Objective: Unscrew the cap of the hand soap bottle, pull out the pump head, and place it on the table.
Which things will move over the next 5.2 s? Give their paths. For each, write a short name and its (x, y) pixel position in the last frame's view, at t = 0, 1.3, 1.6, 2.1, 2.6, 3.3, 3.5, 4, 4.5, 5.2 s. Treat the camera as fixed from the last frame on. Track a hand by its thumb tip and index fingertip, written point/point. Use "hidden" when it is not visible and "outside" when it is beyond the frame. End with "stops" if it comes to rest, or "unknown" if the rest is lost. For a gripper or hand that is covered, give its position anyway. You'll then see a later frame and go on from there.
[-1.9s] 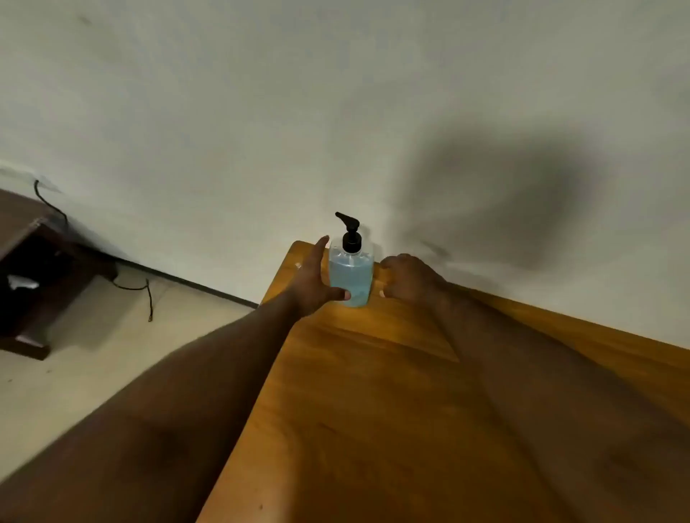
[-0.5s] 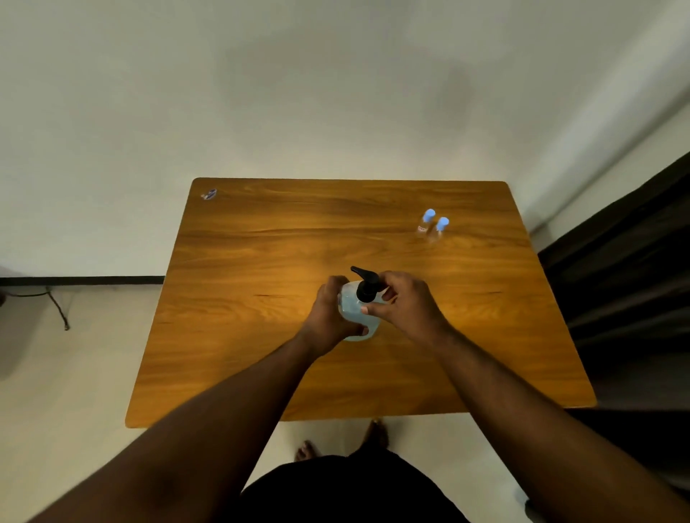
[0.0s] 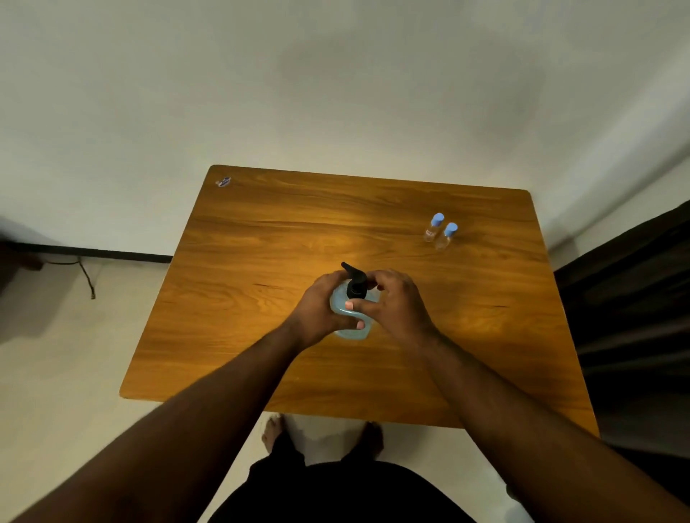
large clear bottle of blue soap: (353, 314) (346, 297) (339, 290) (336, 286) stops
black pump head with white tube: (357, 286) (348, 269) (342, 260) (339, 255) (340, 252) (341, 251) (339, 251) (343, 229) (355, 206) (365, 173)
left hand: (365, 325)/(357, 278) (355, 309)/(351, 265) (347, 301)/(345, 258) (344, 297)/(332, 257) (345, 294)/(332, 256) (345, 295)/(333, 255) stops
right hand: (346, 305)/(355, 284) (343, 289)/(352, 245) (342, 274)/(343, 240) (326, 268)/(342, 241) (323, 261)/(341, 240) (327, 267)/(342, 245) (336, 266)/(338, 242) (333, 243)/(339, 214) (344, 221)/(350, 193) (352, 185)/(362, 159)

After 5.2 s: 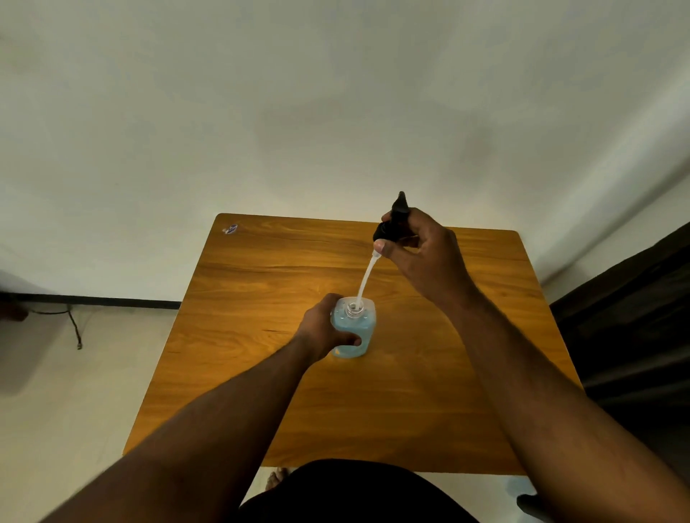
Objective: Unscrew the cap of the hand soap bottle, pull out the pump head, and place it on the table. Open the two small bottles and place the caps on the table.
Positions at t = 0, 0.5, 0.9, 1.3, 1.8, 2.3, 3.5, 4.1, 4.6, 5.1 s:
large clear bottle of blue soap: (355, 327) (354, 326) (346, 323) (316, 320) (301, 314) stops
black pump head with white tube: (389, 230) (397, 220) (372, 214) (334, 265) (328, 285) stops
small clear bottle: (434, 272) (434, 272) (434, 272) (434, 272) (434, 272) (434, 272) (434, 272) (429, 266) (419, 332) (386, 334)
small blue cap: (440, 261) (440, 261) (440, 261) (440, 261) (440, 261) (440, 261) (440, 261) (436, 256) (435, 313) (399, 318)
left hand: (359, 344)/(348, 303) (360, 344)/(348, 303) (350, 340)/(338, 300) (319, 338)/(307, 294) (305, 333)/(293, 293) (305, 340)/(293, 294) (423, 283)/(414, 263) (435, 270)/(430, 258) (430, 336)/(426, 319) (401, 344)/(404, 326)
right hand: (377, 240)/(384, 216) (385, 226)/(397, 203) (366, 232)/(367, 195) (340, 267)/(325, 261) (327, 281)/(316, 283) (330, 288)/(318, 283) (450, 269)/(453, 254) (432, 259)/(435, 248) (421, 315)/(432, 316) (388, 327)/(388, 318)

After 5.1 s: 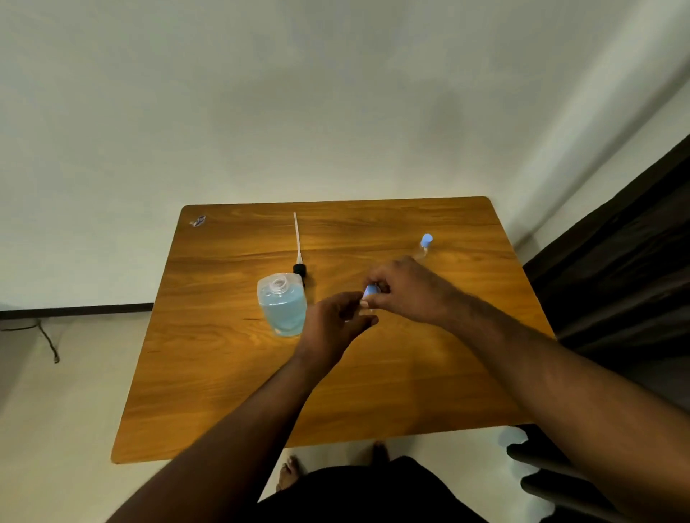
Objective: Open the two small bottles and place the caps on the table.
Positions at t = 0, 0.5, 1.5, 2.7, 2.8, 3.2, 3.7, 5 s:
small clear bottle: (359, 308) (373, 310) (377, 321) hidden hidden hidden hidden (378, 318)
small clear bottle: (422, 252) (422, 252) (422, 252) (422, 252) (423, 253) (412, 277) (367, 328) (400, 338)
small blue cap: (370, 291) (384, 293) (402, 315) stops
small blue cap: (426, 240) (426, 240) (426, 240) (426, 240) (428, 241) (425, 262) (379, 315) hidden
left hand: (376, 317)/(376, 299) (389, 318)/(383, 300) (382, 330)/(376, 315) (416, 269)/(403, 247) (412, 265)/(398, 248) (422, 278)/(409, 260) (380, 332)/(375, 319) (412, 347)/(411, 330)
right hand: (361, 301)/(360, 292) (375, 310)/(365, 275) (402, 321)/(399, 309) (426, 252)/(423, 231) (427, 248)/(424, 233) (416, 267)/(421, 260) (380, 319)/(368, 313) (425, 326)/(408, 327)

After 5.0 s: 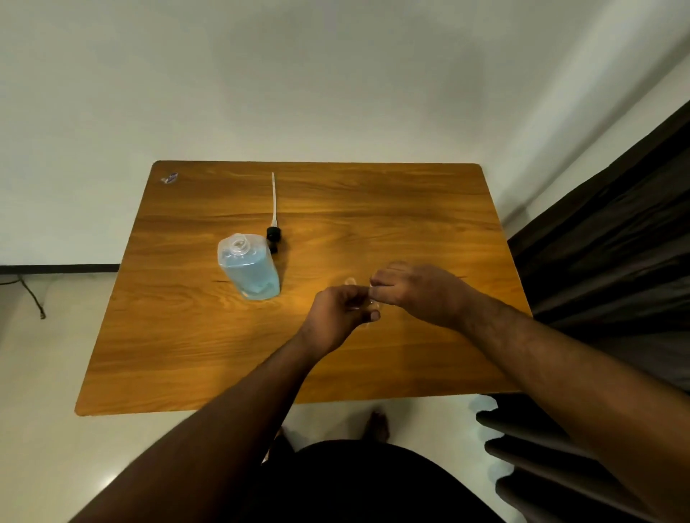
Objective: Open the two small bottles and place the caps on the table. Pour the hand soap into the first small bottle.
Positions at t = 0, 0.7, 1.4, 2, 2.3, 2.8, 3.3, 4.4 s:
large clear bottle of blue soap: (249, 266) (249, 266) (249, 266) (249, 266) (257, 267) (256, 267) (339, 224) (441, 303)
small clear bottle: (365, 305) (358, 315) (353, 319) (349, 321) (349, 321) (349, 321) (349, 321) (389, 299)
left hand: (377, 314)/(378, 298) (361, 327)/(355, 310) (357, 329)/(347, 306) (281, 320)/(257, 304) (233, 310)/(216, 304) (235, 319)/(221, 304) (310, 334)/(296, 300) (396, 305)/(390, 291)
right hand: (390, 293)/(372, 293) (393, 312)/(391, 292) (382, 318)/(382, 293) (313, 289)/(314, 262) (258, 283)/(270, 240) (239, 289)/(261, 244) (319, 246)/(346, 190) (428, 319)/(457, 280)

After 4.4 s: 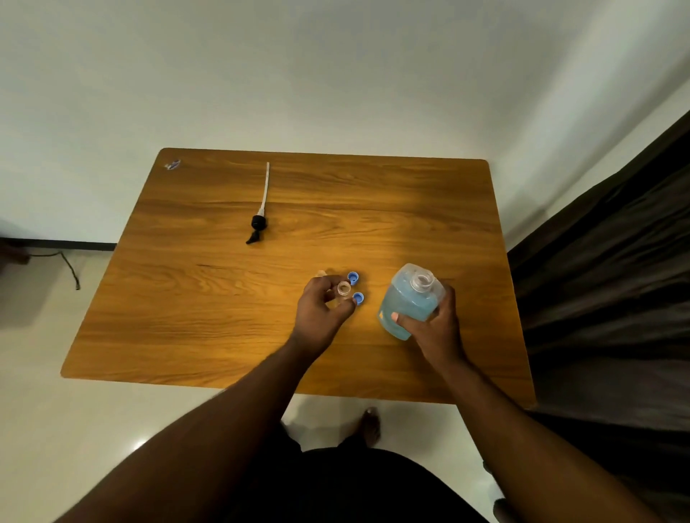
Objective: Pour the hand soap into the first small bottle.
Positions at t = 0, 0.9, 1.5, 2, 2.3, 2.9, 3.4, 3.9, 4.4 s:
large clear bottle of blue soap: (411, 302) (340, 249) (294, 221) (299, 213) (305, 208) (315, 201) (320, 195) stops
small clear bottle: (342, 291) (265, 251) (224, 231) (223, 227) (228, 223) (236, 220) stops
left hand: (354, 299)/(349, 284) (285, 269)/(283, 233) (244, 251)/(245, 214) (247, 247)/(246, 207) (252, 243)/(250, 204) (257, 239)/(256, 202) stops
right hand: (390, 317)/(427, 279) (333, 282)/(350, 216) (302, 268)/(302, 189) (313, 252)/(304, 180) (319, 246)/(307, 177) (327, 236)/(310, 171) (333, 227)/(314, 164) (334, 223)/(311, 162) (336, 224)/(306, 163)

